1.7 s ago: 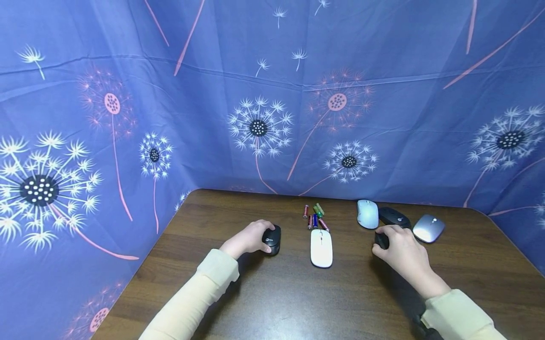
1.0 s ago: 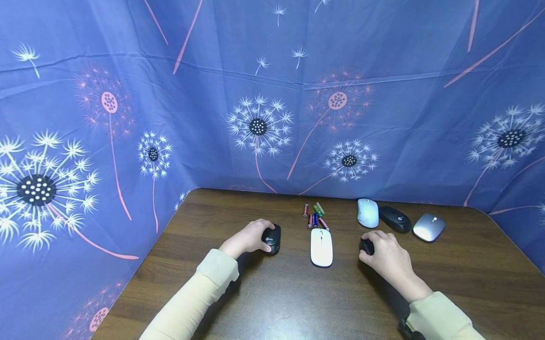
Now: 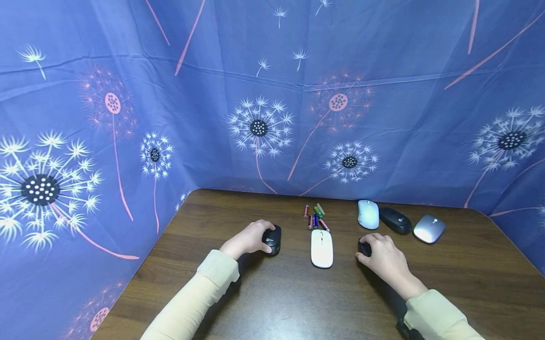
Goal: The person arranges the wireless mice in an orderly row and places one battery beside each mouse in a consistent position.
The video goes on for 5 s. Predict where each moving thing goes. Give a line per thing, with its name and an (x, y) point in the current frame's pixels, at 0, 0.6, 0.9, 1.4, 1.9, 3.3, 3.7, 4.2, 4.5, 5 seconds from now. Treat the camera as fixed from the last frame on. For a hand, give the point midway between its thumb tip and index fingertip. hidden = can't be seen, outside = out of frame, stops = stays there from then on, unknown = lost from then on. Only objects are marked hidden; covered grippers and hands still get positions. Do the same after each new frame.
right hand: (367, 251) (366, 254) (370, 257) (370, 258) (374, 254) (394, 221) (395, 219) (396, 219) stops

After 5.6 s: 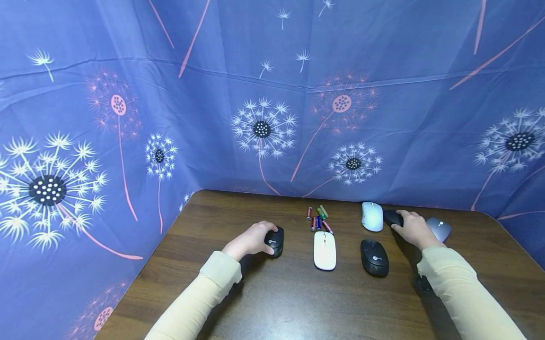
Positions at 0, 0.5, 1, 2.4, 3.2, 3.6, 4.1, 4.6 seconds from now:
black wireless mouse: (397, 220) (397, 217) (398, 213) (383, 200) (362, 203) (349, 209) (326, 226) (307, 244)
right hand: (404, 220) (406, 218) (406, 214) (387, 201) (366, 204) (351, 211) (328, 230) (309, 249)

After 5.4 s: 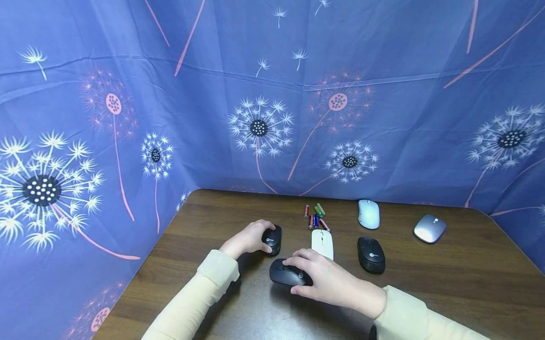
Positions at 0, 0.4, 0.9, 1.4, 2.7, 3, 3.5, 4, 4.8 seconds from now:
black wireless mouse: (290, 273) (286, 289) (284, 297) (282, 299) (279, 302) (280, 304) (281, 305) stops
right hand: (292, 281) (287, 295) (284, 303) (282, 306) (281, 311) (283, 310) (285, 319) (284, 318) (279, 320)

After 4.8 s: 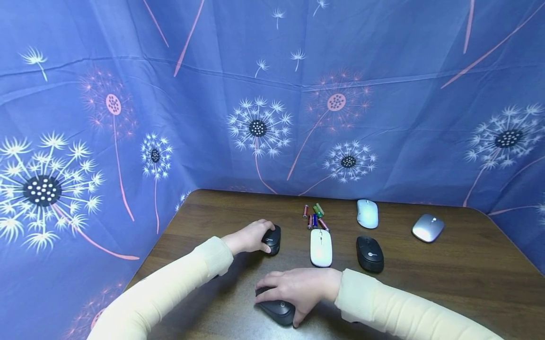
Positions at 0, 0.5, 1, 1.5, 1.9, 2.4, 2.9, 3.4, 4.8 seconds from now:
black wireless mouse: (276, 305) (275, 305) (274, 300) (273, 294) (269, 290) (264, 291) (259, 293) stops
right hand: (278, 319) (274, 319) (271, 313) (269, 302) (264, 298) (259, 297) (254, 301) (249, 302) (258, 303)

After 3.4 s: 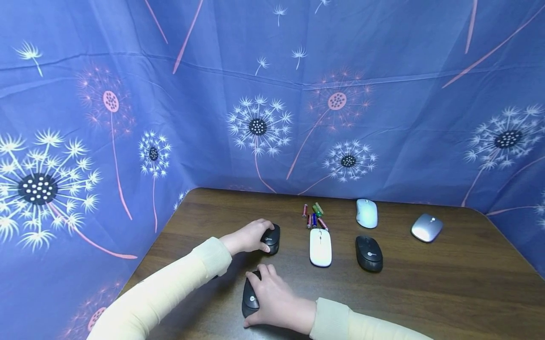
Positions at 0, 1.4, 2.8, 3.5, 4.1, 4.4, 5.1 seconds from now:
right hand: (248, 302) (257, 303) (326, 233) (356, 208) (365, 204) (369, 203) (374, 206)

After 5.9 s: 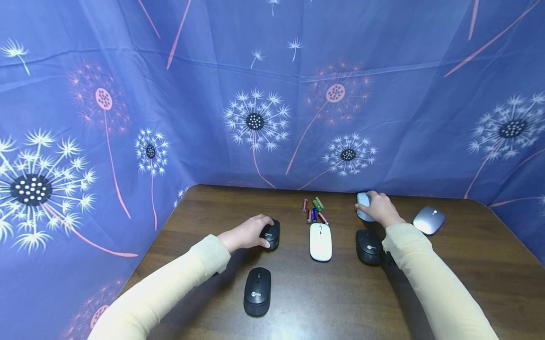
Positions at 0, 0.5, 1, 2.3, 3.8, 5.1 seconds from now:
light blue wireless mouse: (366, 207) (366, 207) (368, 209) (370, 198) (359, 213) (335, 266)
right hand: (371, 200) (372, 201) (374, 203) (377, 191) (364, 206) (335, 263)

